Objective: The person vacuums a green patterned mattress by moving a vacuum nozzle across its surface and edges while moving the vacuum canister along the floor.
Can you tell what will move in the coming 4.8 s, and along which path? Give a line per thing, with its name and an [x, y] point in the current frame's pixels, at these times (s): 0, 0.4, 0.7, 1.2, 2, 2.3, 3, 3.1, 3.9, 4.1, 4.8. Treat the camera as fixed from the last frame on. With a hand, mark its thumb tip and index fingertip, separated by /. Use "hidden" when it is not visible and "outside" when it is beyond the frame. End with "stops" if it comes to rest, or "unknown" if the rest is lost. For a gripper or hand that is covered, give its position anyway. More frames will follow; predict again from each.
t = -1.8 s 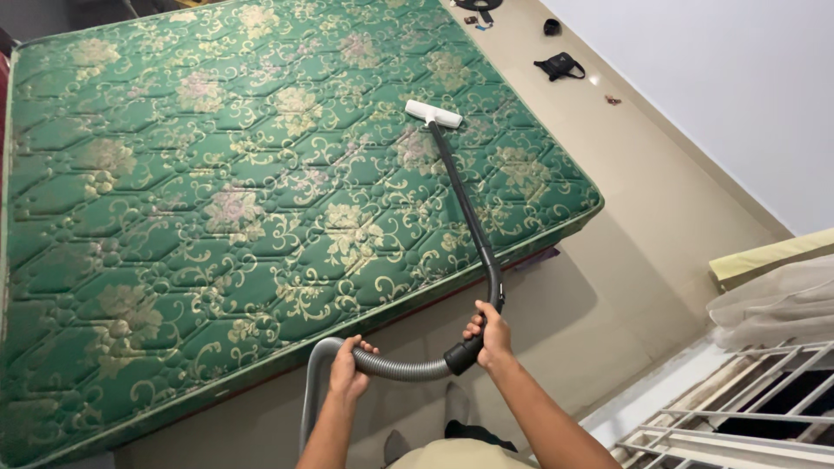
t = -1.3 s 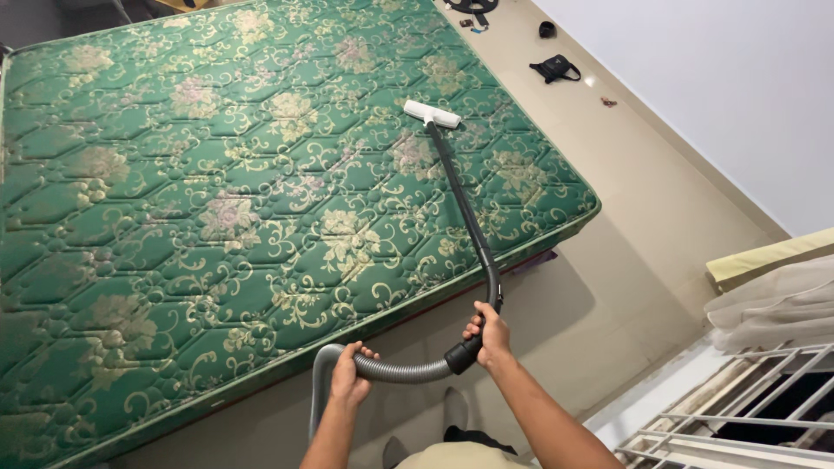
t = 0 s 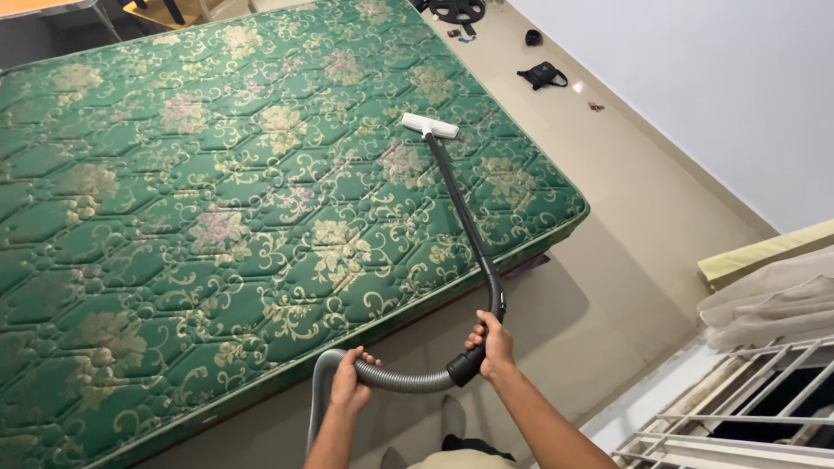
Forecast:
black vacuum wand with white nozzle: [469, 229] [470, 221] [470, 230] [471, 230] [470, 223] [466, 226] [474, 218] [475, 215] [485, 210] [488, 204] [486, 200]
grey ribbed vacuum hose: [354, 369] [352, 360] [353, 361] [356, 361] [357, 363] [354, 368] [356, 365] [357, 362] [377, 346] [379, 345] [372, 336]
left hand: [360, 347]/[360, 351] [354, 339]/[354, 342] [354, 342]/[357, 346] [358, 343]/[361, 347] [360, 343]/[361, 350] [358, 349]/[358, 353] [359, 347]/[361, 352] [362, 345]/[364, 348] [380, 332]/[385, 333] [380, 330]/[383, 331] [376, 320]/[378, 323]
right hand: [481, 311]/[484, 323] [478, 300]/[481, 309] [477, 312]/[480, 323] [474, 314]/[478, 323] [493, 294]/[483, 303] [481, 300]/[482, 310] [487, 294]/[488, 304] [489, 292]/[490, 300] [503, 283]/[505, 292] [503, 273]/[505, 282] [499, 271]/[501, 280]

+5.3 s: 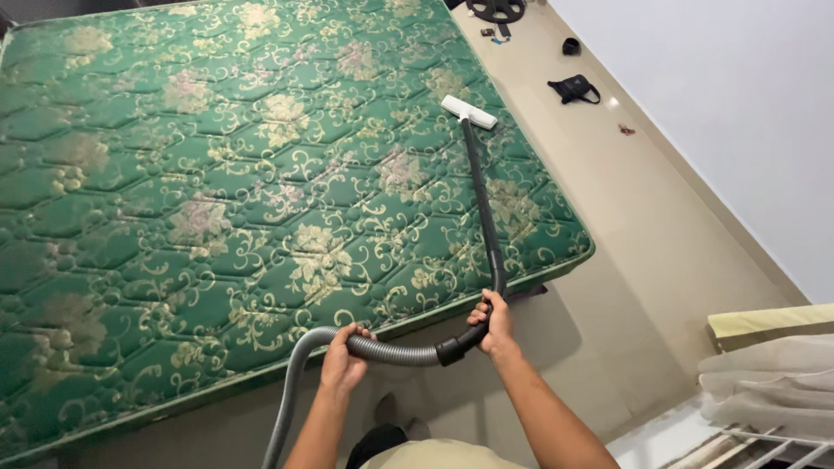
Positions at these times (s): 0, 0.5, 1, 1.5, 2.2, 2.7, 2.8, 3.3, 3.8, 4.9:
black vacuum wand with white nozzle: [485, 212] [485, 200] [473, 198] [478, 195] [483, 162] [459, 146] [450, 149] [423, 185] [417, 251] [431, 341]
grey ribbed vacuum hose: [348, 343] [344, 324] [329, 320] [332, 329] [351, 315] [353, 321] [351, 328] [363, 364] [386, 419] outside
left hand: [352, 325]/[353, 329] [350, 306]/[351, 310] [335, 302]/[336, 307] [336, 310]/[338, 315] [372, 301]/[375, 303] [392, 305]/[396, 308] [393, 313]/[396, 315] [410, 357]/[415, 362] [446, 430]/[451, 431] outside
right hand: [487, 290]/[488, 299] [483, 275]/[485, 285] [467, 273]/[469, 282] [465, 271]/[469, 282] [485, 236]/[492, 245] [482, 222]/[491, 227] [479, 223]/[489, 229] [473, 251]/[483, 254] [482, 304]/[495, 304] [507, 348]/[516, 344]

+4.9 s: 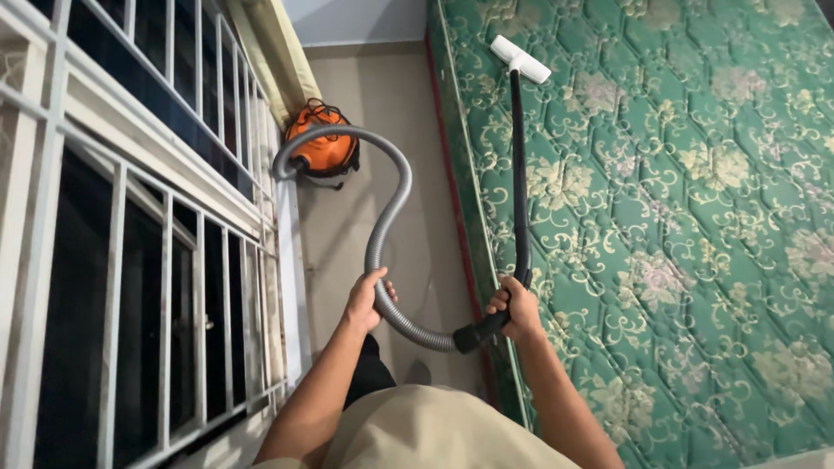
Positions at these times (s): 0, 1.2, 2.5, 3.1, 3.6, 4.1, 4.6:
black vacuum wand with white nozzle: [520, 190] [499, 172] [500, 84] [517, 53] [537, 40] [554, 34] [517, 31]
grey ribbed vacuum hose: [401, 189] [377, 176] [371, 106] [390, 85] [404, 78] [418, 78] [409, 67]
left hand: [382, 270]/[381, 274] [369, 239]/[370, 249] [371, 158]/[371, 164] [395, 131]/[395, 140] [412, 112]/[411, 119] [432, 109]/[430, 116] [434, 107]/[434, 113]
right hand: [502, 278]/[507, 287] [489, 257]/[491, 266] [491, 162]/[495, 171] [510, 133]/[514, 143] [541, 109]/[537, 113] [547, 99]/[550, 109] [504, 102]/[517, 99]

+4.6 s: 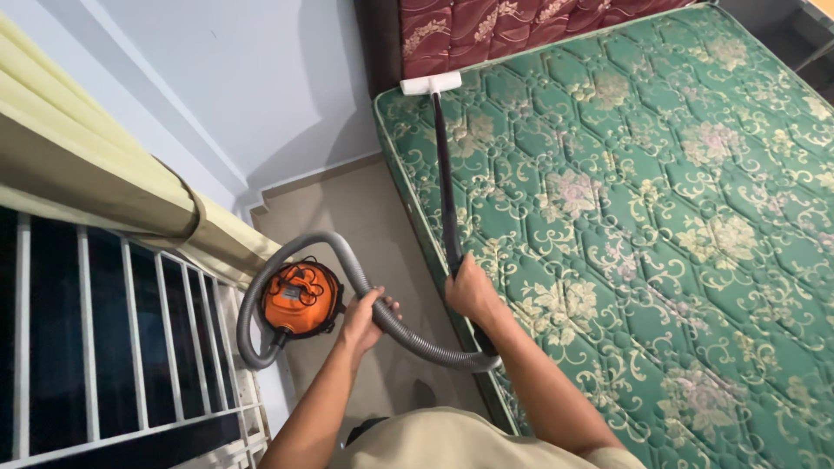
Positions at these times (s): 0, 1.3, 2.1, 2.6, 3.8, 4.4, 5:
black vacuum wand with white nozzle: [447, 198] [436, 205] [404, 213] [411, 212] [408, 222] [417, 226] [426, 241]
grey ribbed vacuum hose: [344, 253] [318, 271] [297, 279] [303, 283] [307, 293] [312, 295] [310, 309]
left hand: [380, 289]/[382, 291] [326, 272]/[334, 275] [310, 275]/[315, 281] [319, 281]/[322, 285] [327, 295]/[328, 300] [332, 299]/[333, 304] [333, 311]/[334, 318]
right hand: [452, 275]/[465, 265] [446, 317]/[455, 309] [416, 344]/[428, 335] [424, 337]/[433, 332] [419, 355]/[426, 348] [430, 362]/[436, 356] [445, 386]/[451, 376]

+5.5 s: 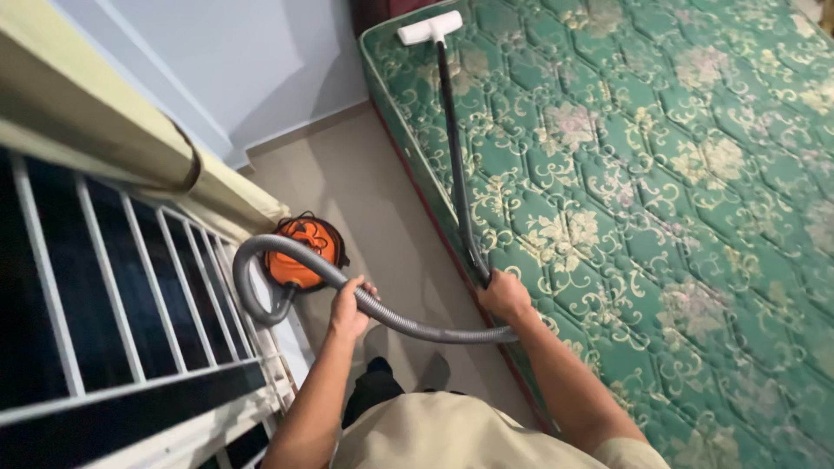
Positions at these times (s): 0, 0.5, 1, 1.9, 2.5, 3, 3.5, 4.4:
black vacuum wand with white nozzle: [457, 167] [457, 177] [465, 195] [455, 193] [443, 209] [444, 203] [436, 229] [431, 230]
grey ribbed vacuum hose: [336, 278] [341, 290] [349, 291] [340, 293] [330, 301] [332, 310] [336, 312] [330, 315]
left hand: [360, 278]/[361, 282] [366, 289]/[367, 294] [376, 292]/[377, 295] [367, 293]/[368, 298] [358, 302]/[359, 308] [360, 314]/[359, 318] [364, 318]/[364, 321] [357, 320]/[356, 323]
right hand: [480, 288]/[490, 281] [488, 298]/[496, 291] [496, 326]/[502, 320] [482, 319]/[492, 314] [485, 343]/[488, 340] [480, 337]/[484, 329] [473, 374]/[481, 365] [468, 369]/[471, 361]

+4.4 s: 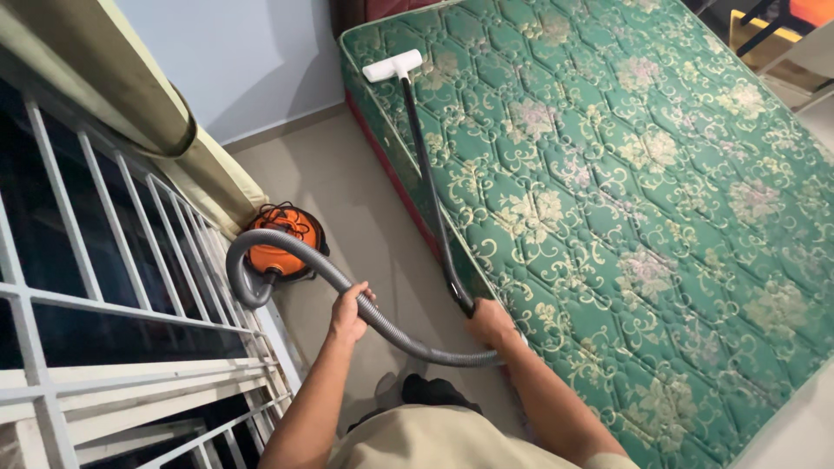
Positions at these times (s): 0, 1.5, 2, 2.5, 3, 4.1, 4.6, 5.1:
black vacuum wand with white nozzle: [433, 195] [424, 169] [422, 148] [429, 152] [438, 185] [460, 148] [467, 123] [469, 126]
grey ribbed vacuum hose: [338, 280] [326, 272] [320, 265] [323, 269] [331, 282] [344, 263] [356, 251] [355, 257]
left hand: [364, 284]/[363, 288] [353, 272]/[352, 276] [349, 265]/[347, 268] [354, 271]/[353, 275] [362, 286]/[362, 290] [373, 261]/[371, 264] [383, 247]/[381, 249] [380, 250]/[379, 253]
right hand: [471, 319]/[473, 315] [462, 284]/[471, 280] [459, 254]/[463, 249] [473, 258]/[476, 252] [479, 303]/[486, 300] [489, 258]/[495, 255] [494, 224]/[500, 221] [502, 229]/[505, 226]

